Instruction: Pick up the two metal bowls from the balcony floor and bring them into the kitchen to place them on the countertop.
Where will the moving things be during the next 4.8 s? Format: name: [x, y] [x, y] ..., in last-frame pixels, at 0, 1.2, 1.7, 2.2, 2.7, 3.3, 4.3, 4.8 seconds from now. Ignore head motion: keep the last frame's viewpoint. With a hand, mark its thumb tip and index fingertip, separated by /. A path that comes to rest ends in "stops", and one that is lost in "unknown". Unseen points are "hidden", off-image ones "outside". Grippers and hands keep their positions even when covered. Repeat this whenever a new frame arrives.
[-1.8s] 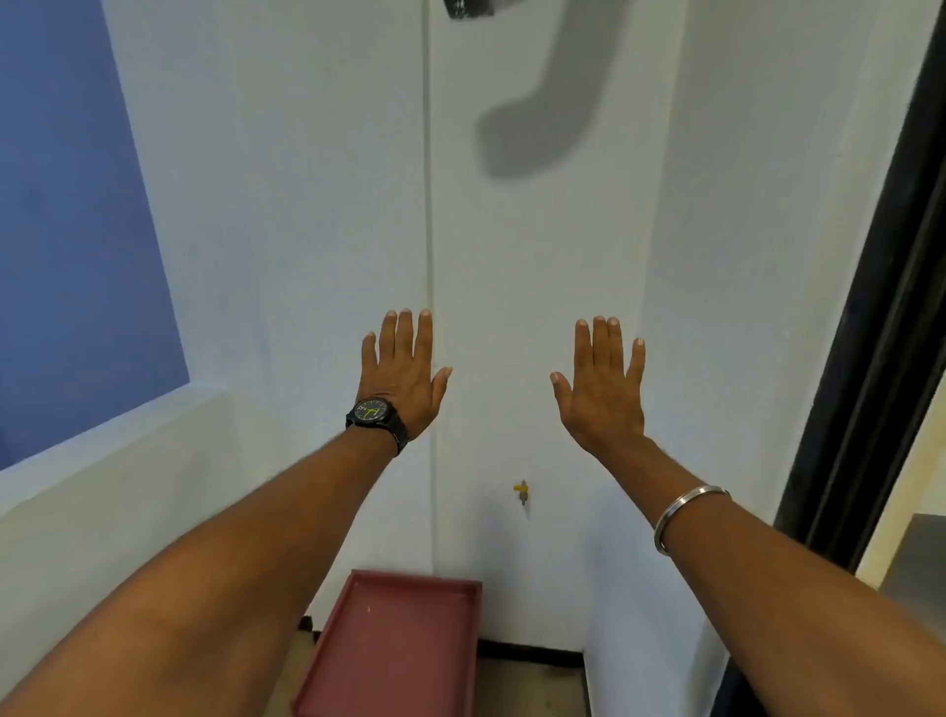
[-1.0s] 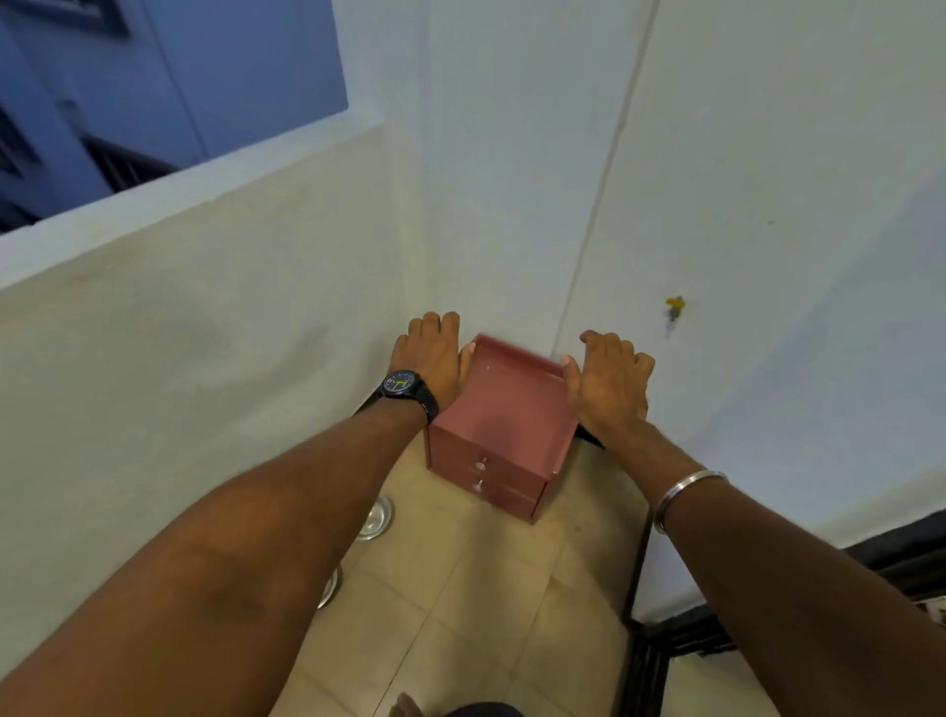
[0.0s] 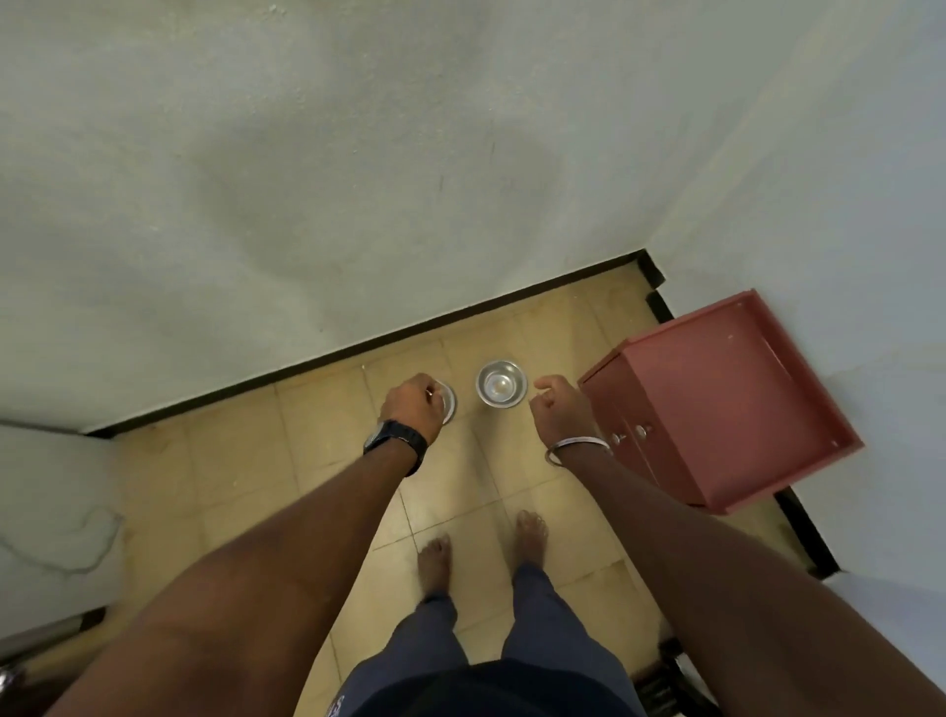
steel bowl: [442, 402] [442, 402] [430, 403] [434, 386] [448, 352] [478, 219] [934, 336] outside
steel bowl: [501, 383] [501, 383] [500, 383] [504, 372] [540, 326] [641, 209] outside outside
left hand: [436, 392]/[439, 395] [412, 415]/[401, 416] [415, 425]/[412, 423] [417, 413]/[417, 409] [419, 385]/[422, 385] [430, 254]/[420, 267] [888, 341]/[870, 348] outside
right hand: [539, 406]/[537, 395] [512, 389]/[526, 379] [519, 395]/[522, 393] [524, 385]/[527, 384] [575, 348]/[580, 345] [698, 258]/[702, 261] outside outside

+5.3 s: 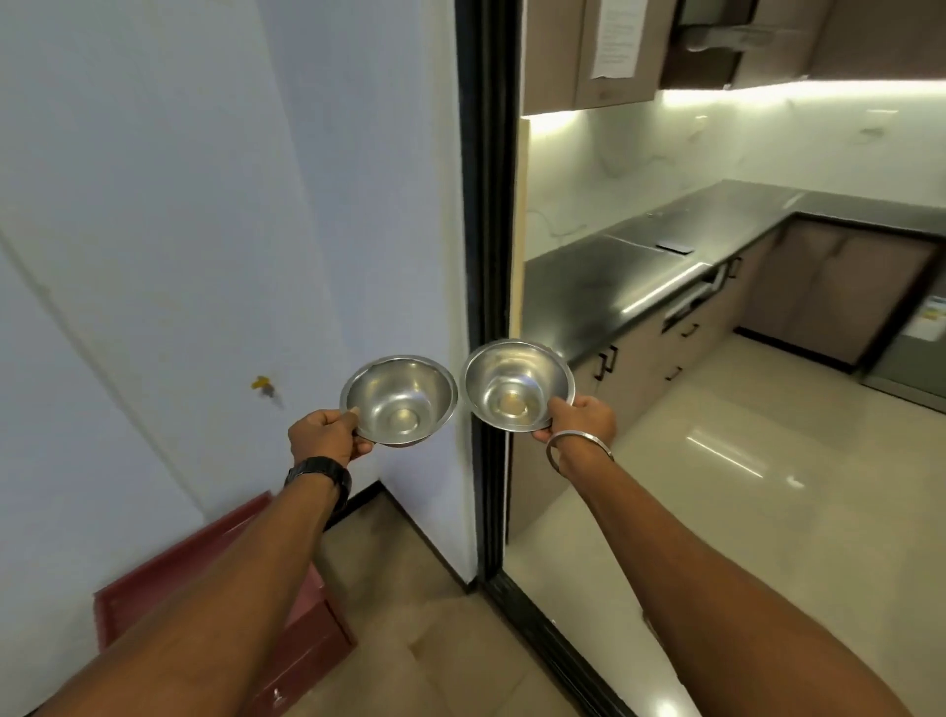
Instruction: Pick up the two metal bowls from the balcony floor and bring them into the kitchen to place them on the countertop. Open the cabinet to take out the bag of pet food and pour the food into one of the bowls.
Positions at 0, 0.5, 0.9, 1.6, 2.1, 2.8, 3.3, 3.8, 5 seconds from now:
steel bowl: [399, 399] [576, 385] [656, 377] [690, 332] [684, 283] [633, 248] [579, 246] [562, 273] [556, 300]
steel bowl: [517, 384] [709, 406] [798, 411] [805, 362] [775, 302] [691, 242] [624, 237] [604, 250] [600, 267]
left hand: [361, 416]/[359, 421] [527, 386]/[525, 394] [606, 377]/[604, 382] [650, 327]/[648, 333] [651, 287]/[649, 292] [593, 267]/[595, 270] [544, 272]/[546, 273] [537, 300]/[537, 302] [537, 319]/[531, 328]
right hand: [556, 414]/[562, 413] [735, 451]/[741, 452] [829, 465]/[836, 464] [827, 400]/[833, 398] [795, 334]/[799, 331] [699, 267]/[703, 264] [632, 259]/[634, 259] [609, 271]/[611, 271] [604, 281]/[607, 284]

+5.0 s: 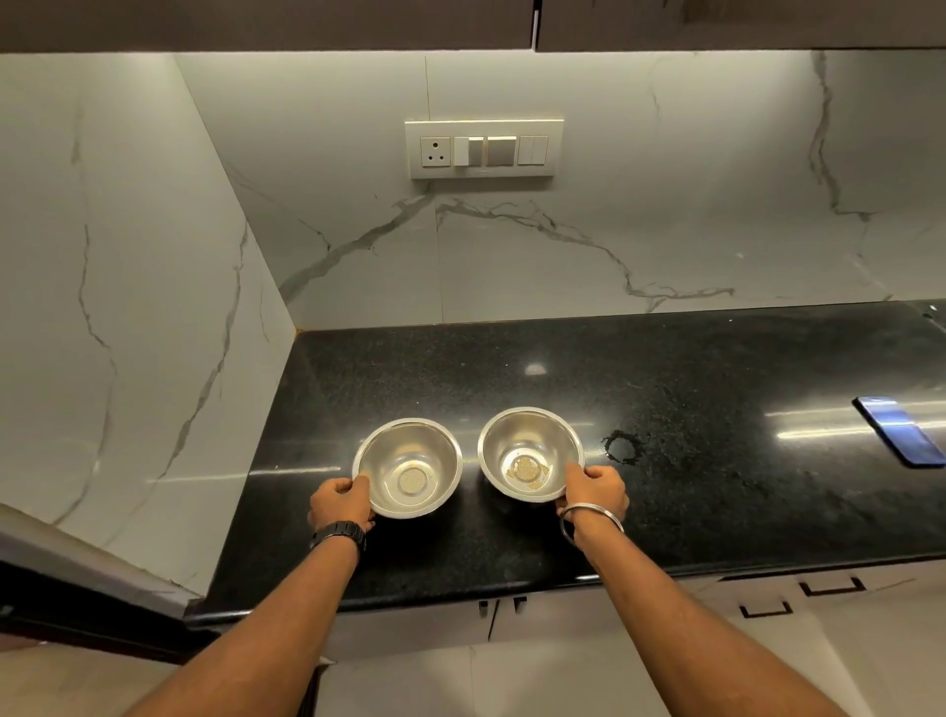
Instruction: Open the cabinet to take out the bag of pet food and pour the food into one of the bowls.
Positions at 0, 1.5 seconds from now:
steel bowl: [531, 454] [547, 476]
brown cabinet door with instruction sheet: [739, 24] outside
left hand: [362, 477]/[354, 483] [523, 75]/[502, 55]
right hand: [568, 466]/[574, 473] [582, 40]/[571, 46]

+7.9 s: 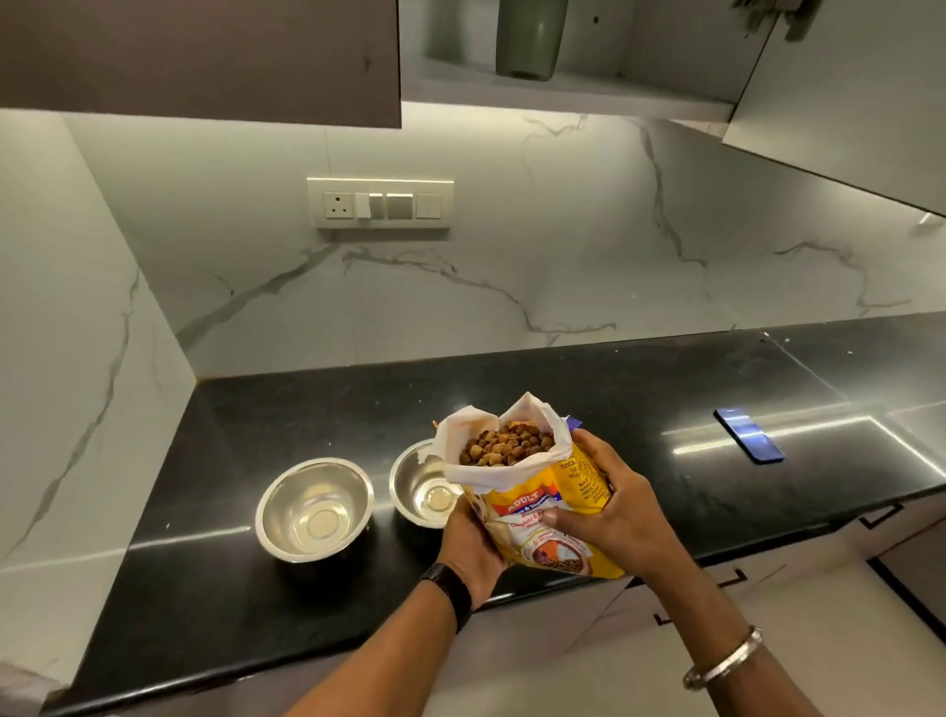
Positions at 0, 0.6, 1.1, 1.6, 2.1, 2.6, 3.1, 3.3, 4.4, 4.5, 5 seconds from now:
yellow pet food bag: [529, 491] [541, 513] [533, 507] [530, 503] [531, 498] [534, 498] [533, 498] [533, 501] [538, 503] [537, 504] [560, 502]
left hand: [472, 475]/[511, 479] [500, 510]/[546, 518] [499, 513]/[550, 531] [501, 507]/[553, 528] [504, 503]/[559, 529] [511, 499]/[566, 530] [510, 495]/[566, 528] [507, 503]/[561, 533] [479, 491]/[507, 499] [478, 485]/[497, 493] [489, 472]/[511, 477]
right hand: [543, 521]/[567, 434] [546, 523]/[548, 443] [526, 514]/[521, 440] [524, 507]/[513, 439] [524, 501]/[516, 435] [526, 498]/[518, 437] [526, 497]/[515, 439] [527, 504]/[517, 442] [553, 531]/[558, 475] [555, 535]/[557, 483] [559, 532]/[563, 487]

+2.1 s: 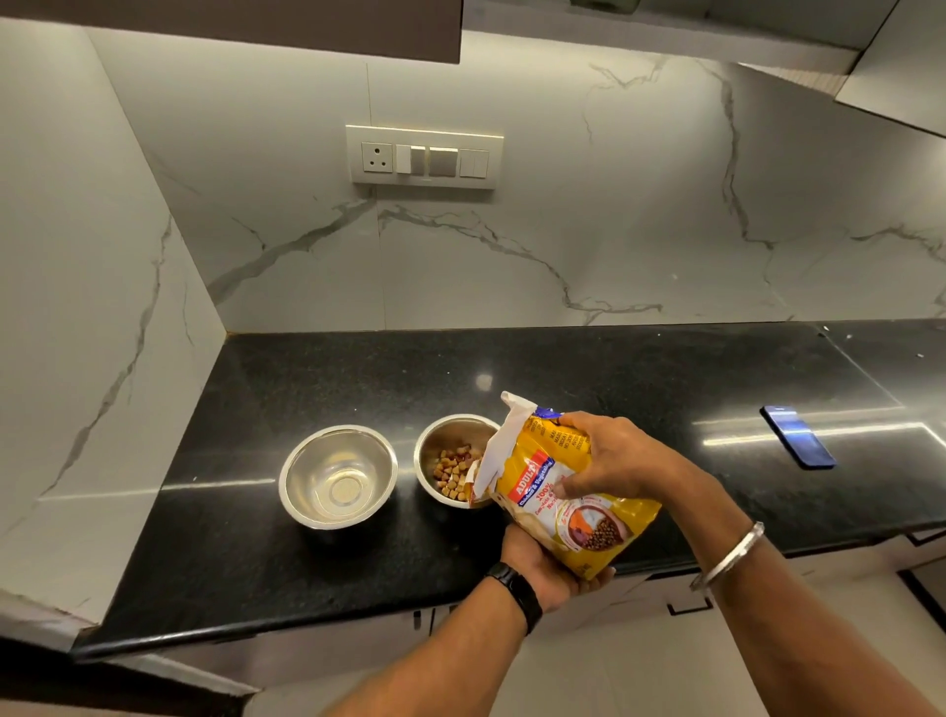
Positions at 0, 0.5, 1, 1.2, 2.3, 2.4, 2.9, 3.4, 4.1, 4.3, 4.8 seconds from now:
yellow pet food bag: [563, 488] [566, 489] [565, 490] [565, 493] [573, 495] [573, 497] [606, 501] [593, 496] [767, 318] [924, 184] outside
left hand: [533, 489]/[589, 521] [541, 487]/[597, 524] [541, 483]/[598, 521] [537, 491]/[592, 526] [508, 475]/[535, 485] [507, 469]/[526, 478] [523, 459]/[545, 466] [512, 454]/[525, 459] [662, 345]/[607, 285] [730, 220]/[670, 202] outside/[782, 4]
right hand: [558, 493]/[553, 421] [560, 490]/[555, 423] [561, 489]/[551, 425] [561, 496]/[553, 429] [586, 527]/[595, 467] [588, 531]/[593, 476] [593, 529]/[599, 480] [603, 506]/[601, 463] [740, 329]/[728, 305] [831, 221]/[811, 200] outside

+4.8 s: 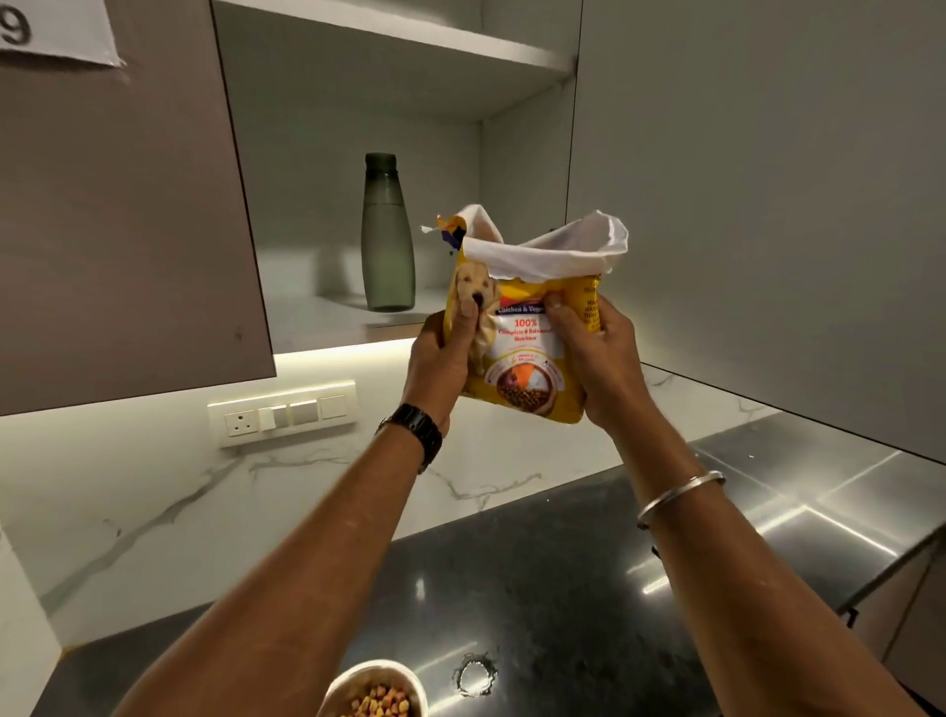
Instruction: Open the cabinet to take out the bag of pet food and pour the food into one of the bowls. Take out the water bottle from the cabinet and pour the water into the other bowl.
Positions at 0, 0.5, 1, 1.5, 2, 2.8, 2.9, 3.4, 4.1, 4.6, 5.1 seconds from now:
yellow pet food bag: [526, 318] [516, 447] [493, 580] [489, 645] [495, 646] [491, 615] stops
green water bottle: [386, 237] [386, 237] [386, 237] [386, 237] [386, 237] [386, 237] [386, 237] [386, 237] [391, 233] [389, 244] [328, 475]
left hand: [468, 302]/[476, 315] [472, 443]/[463, 439] [460, 587]/[461, 573] [443, 665]/[445, 642] [440, 658]/[442, 618] [419, 365]/[418, 352] [406, 320]/[404, 305] [378, 266]/[340, 246] [386, 271]/[373, 249] [382, 296]/[360, 259] [340, 532]/[310, 465]
right hand: [553, 297]/[550, 290] [531, 440]/[534, 423] [503, 584]/[511, 563] [496, 636]/[504, 613] [524, 684]/[525, 629] [461, 329]/[465, 300] [432, 288]/[444, 257] [386, 263]/[427, 241] [389, 276]/[414, 260] [390, 301]/[423, 274] [350, 540]/[387, 478]

